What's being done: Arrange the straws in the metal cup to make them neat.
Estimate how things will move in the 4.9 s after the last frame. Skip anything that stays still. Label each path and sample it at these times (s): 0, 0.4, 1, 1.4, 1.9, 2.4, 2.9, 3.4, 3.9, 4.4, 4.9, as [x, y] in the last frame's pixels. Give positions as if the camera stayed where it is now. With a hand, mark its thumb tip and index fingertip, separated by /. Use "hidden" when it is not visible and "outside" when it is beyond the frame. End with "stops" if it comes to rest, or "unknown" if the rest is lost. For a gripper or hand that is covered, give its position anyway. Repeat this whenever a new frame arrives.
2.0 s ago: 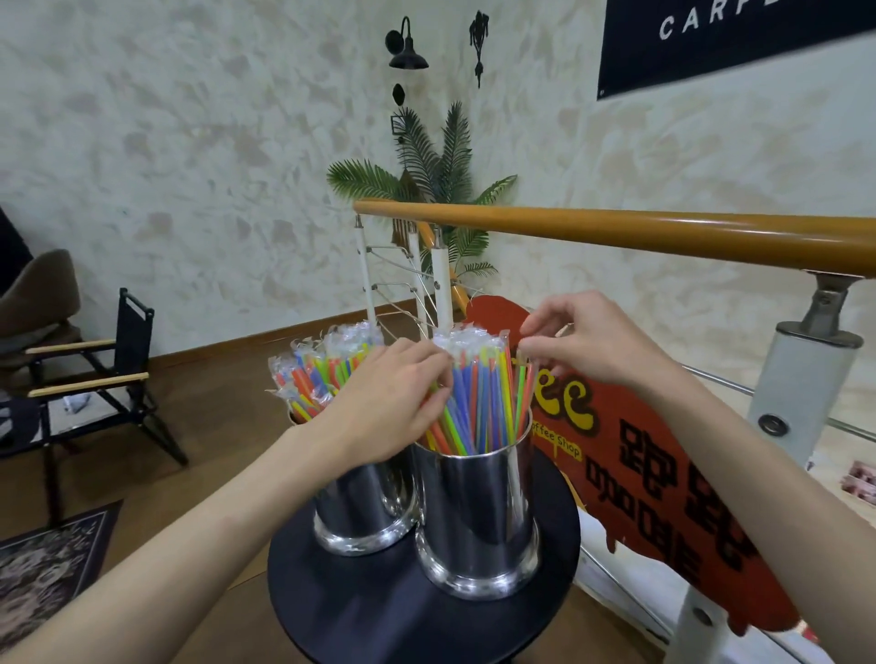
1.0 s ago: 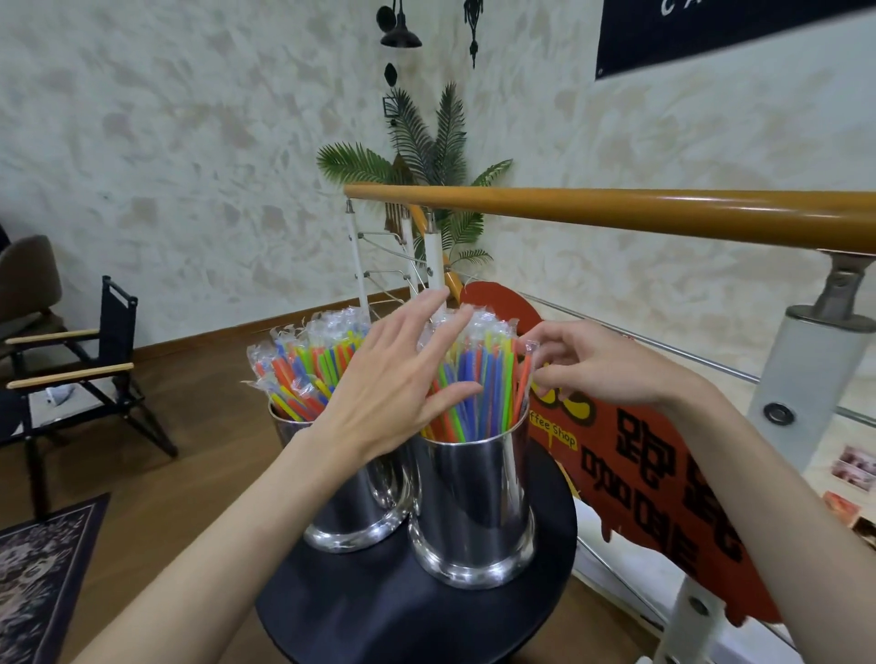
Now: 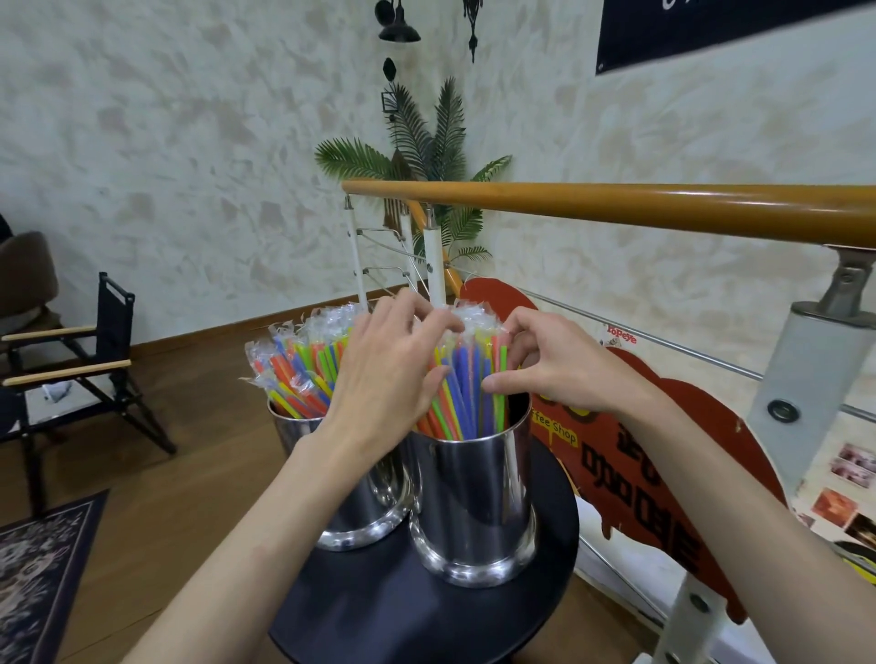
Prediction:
left hand: [444, 370]/[448, 326] [485, 364]/[467, 352] [471, 353]/[467, 348] [455, 352]/[434, 336] [436, 372]/[444, 361] [462, 373]/[437, 358] [456, 376]/[447, 366] [443, 375]/[442, 365] [443, 369]/[443, 356] [440, 358]/[441, 351] [444, 353]/[443, 344]
right hand: [475, 384]/[498, 350] [456, 416]/[477, 374] [456, 407]/[485, 381] [473, 395]/[488, 376] [471, 386]/[486, 387] [504, 363]/[512, 355] [468, 372]/[490, 374] [459, 362]/[499, 362] [472, 360]/[490, 350] [468, 365]/[491, 342] [488, 322]/[497, 318]

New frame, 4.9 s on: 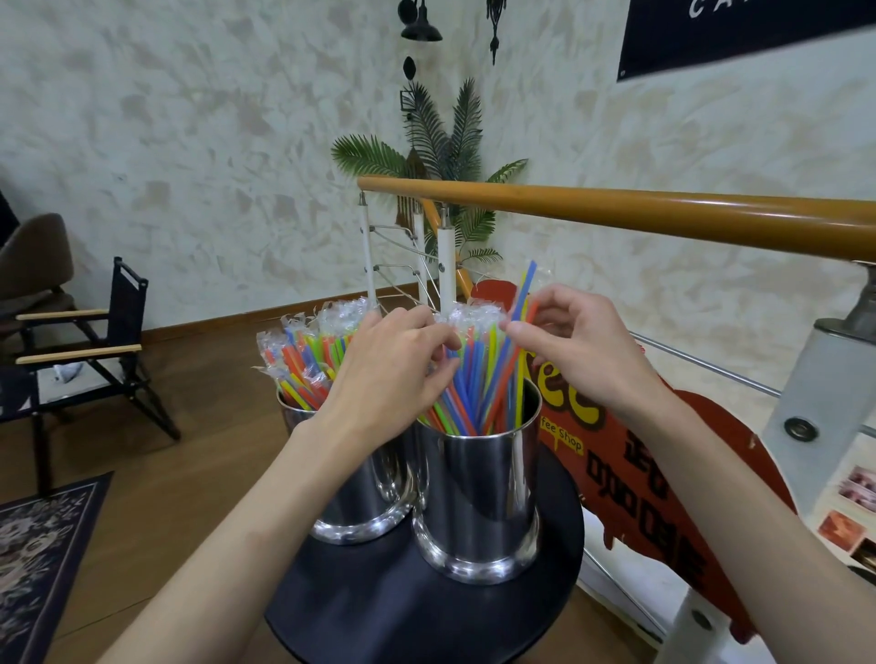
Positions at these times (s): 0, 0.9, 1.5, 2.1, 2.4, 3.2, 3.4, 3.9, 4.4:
blue, red and yellow straw bunch: [508, 342] [483, 366] [516, 322] [485, 304] [476, 304] [504, 302] [520, 287] [550, 216] [467, 343]
left hand: [458, 353]/[457, 344] [455, 347]/[455, 341] [479, 355]/[460, 353] [486, 366]/[454, 389] [478, 363]/[457, 386] [480, 324]/[476, 378] [452, 332]/[467, 345] [449, 347]/[457, 350] [458, 324]/[456, 286]
right hand: [504, 324]/[514, 320] [466, 411]/[474, 392] [499, 303]/[502, 318] [467, 297]/[503, 281] [474, 303]/[508, 286] [515, 295]/[500, 278] [530, 277]/[515, 264] [498, 234]/[507, 245] [447, 390]/[483, 400]

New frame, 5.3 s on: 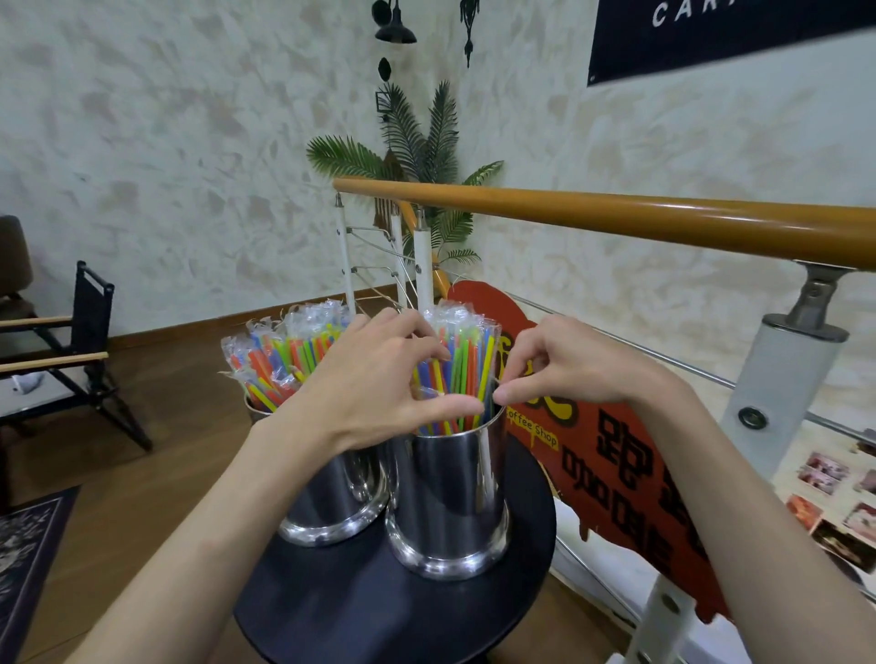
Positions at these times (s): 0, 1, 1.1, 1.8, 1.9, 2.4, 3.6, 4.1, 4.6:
green and yellow straw pair: hidden hidden hidden hidden hidden [487, 376] [488, 332] [495, 342] [456, 338]
left hand: [477, 392]/[447, 364] [441, 373]/[440, 359] [436, 364]/[440, 349] [422, 350]/[428, 343] [426, 356]/[429, 346] [424, 395]/[427, 370] [481, 374]/[452, 375] [484, 380]/[450, 378] [466, 373]/[445, 401]
right hand: [491, 398]/[500, 398] [485, 363]/[515, 377] [478, 360]/[504, 373] [485, 361]/[502, 370] [483, 359]/[498, 365] [473, 359]/[487, 363] [477, 269]/[495, 295] [484, 286]/[493, 307] [468, 279]/[479, 281]

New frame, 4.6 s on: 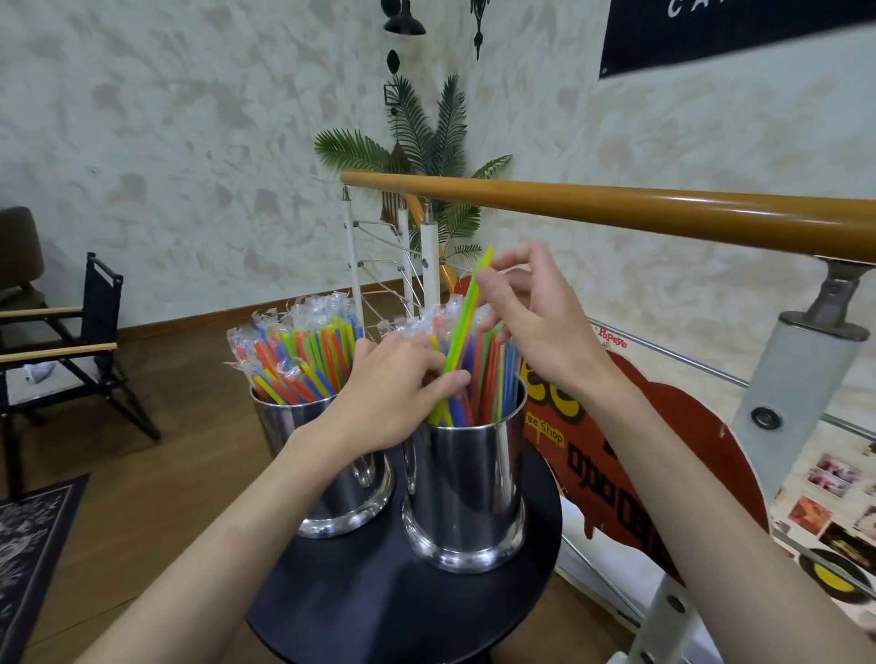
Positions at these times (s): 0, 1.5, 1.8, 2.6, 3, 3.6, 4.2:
green and yellow straw pair: [463, 331] [539, 230] [438, 348] hidden hidden hidden hidden
left hand: [472, 368]/[450, 396] [403, 312]/[418, 302] [434, 309]/[424, 264] [466, 377]/[444, 376] [468, 398]/[456, 363] [512, 365]/[474, 354] [473, 347]/[460, 351]
right hand: [476, 271]/[487, 274] [497, 282]/[516, 288] [431, 398]/[468, 395] [506, 375]/[512, 347] [504, 378]/[514, 360] [496, 383]/[507, 369] [469, 387]/[486, 365]

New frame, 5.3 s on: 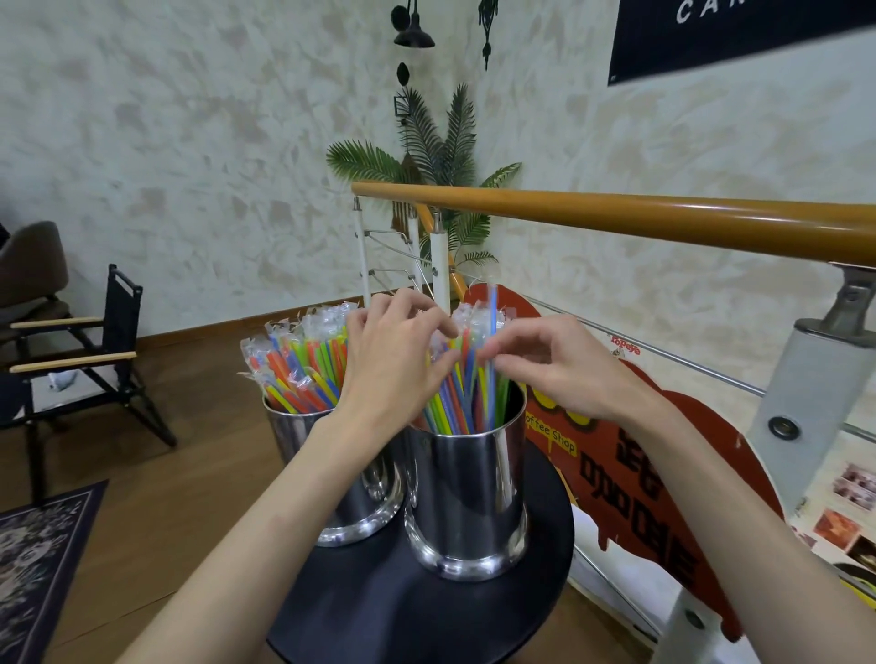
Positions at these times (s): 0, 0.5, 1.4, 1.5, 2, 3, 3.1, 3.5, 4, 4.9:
bundle of colorful wrapped straws: [465, 372] [463, 373] [458, 370] [458, 370] [449, 370] [465, 371] [465, 372] [461, 374] [455, 371] [484, 371]
blue wrapped straw: [491, 349] [477, 314] [461, 354] [457, 380] hidden hidden hidden hidden hidden hidden
blue wrapped straw: hidden hidden hidden hidden hidden [495, 302] [497, 297] [493, 284] [449, 356] hidden
left hand: [461, 348]/[453, 335] [442, 345]/[439, 339] [449, 371]/[436, 311] [451, 371]/[435, 323] [442, 348]/[428, 339] [423, 335]/[434, 327] [422, 340]/[433, 332] [429, 334]/[435, 326] [453, 319]/[434, 256] [502, 377]/[464, 341]
right hand: [494, 364]/[479, 361] [512, 295]/[507, 271] [450, 402]/[474, 404] [453, 382]/[475, 398] [452, 407]/[456, 399] [507, 290]/[500, 263] [514, 281]/[513, 251] [471, 326]/[483, 315] [442, 427]/[465, 409] [498, 394]/[498, 341]

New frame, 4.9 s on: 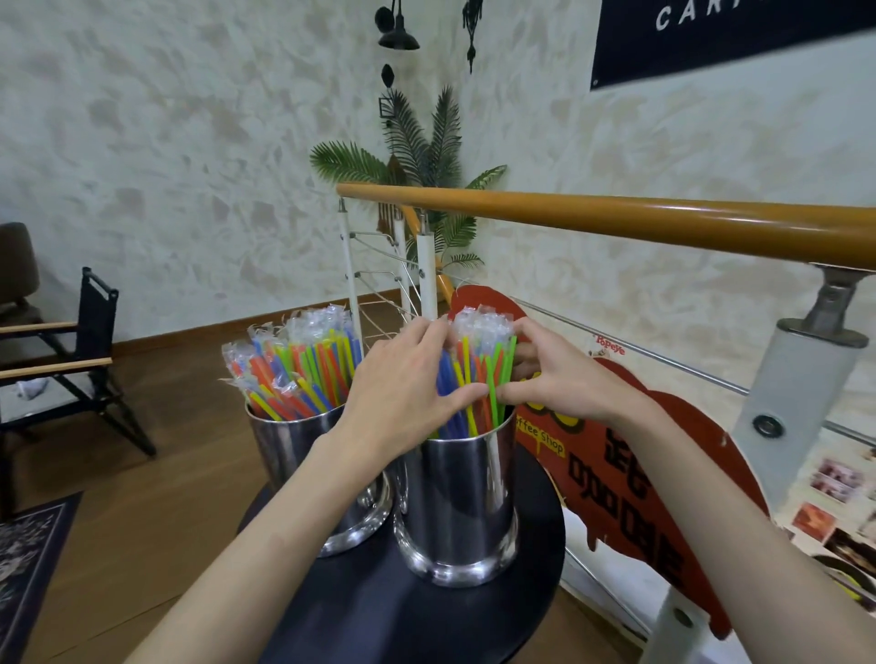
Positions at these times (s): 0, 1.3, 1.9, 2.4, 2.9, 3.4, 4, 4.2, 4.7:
bundle of colorful wrapped straws: [474, 374] [465, 374] [464, 375] [454, 375] [457, 371] [456, 376] [450, 376] stops
red and green straw pair: hidden [502, 362] [500, 350] [486, 348] [512, 305] [518, 256] [471, 337] [462, 346] [455, 380]
left hand: [492, 380]/[452, 343] [451, 352]/[464, 320] [444, 360]/[440, 337] [428, 349]/[428, 343] [425, 353]/[437, 342] [467, 366]/[441, 352] [443, 344]/[431, 346] [443, 342]/[430, 345] [438, 326]/[426, 332]
right hand: [487, 397]/[487, 343] [489, 362]/[495, 365] [497, 332]/[513, 313] [504, 344]/[463, 322] [525, 270]/[518, 244] [468, 313]/[469, 319] [448, 408]/[480, 407] [433, 385]/[489, 411] [436, 393]/[476, 384]

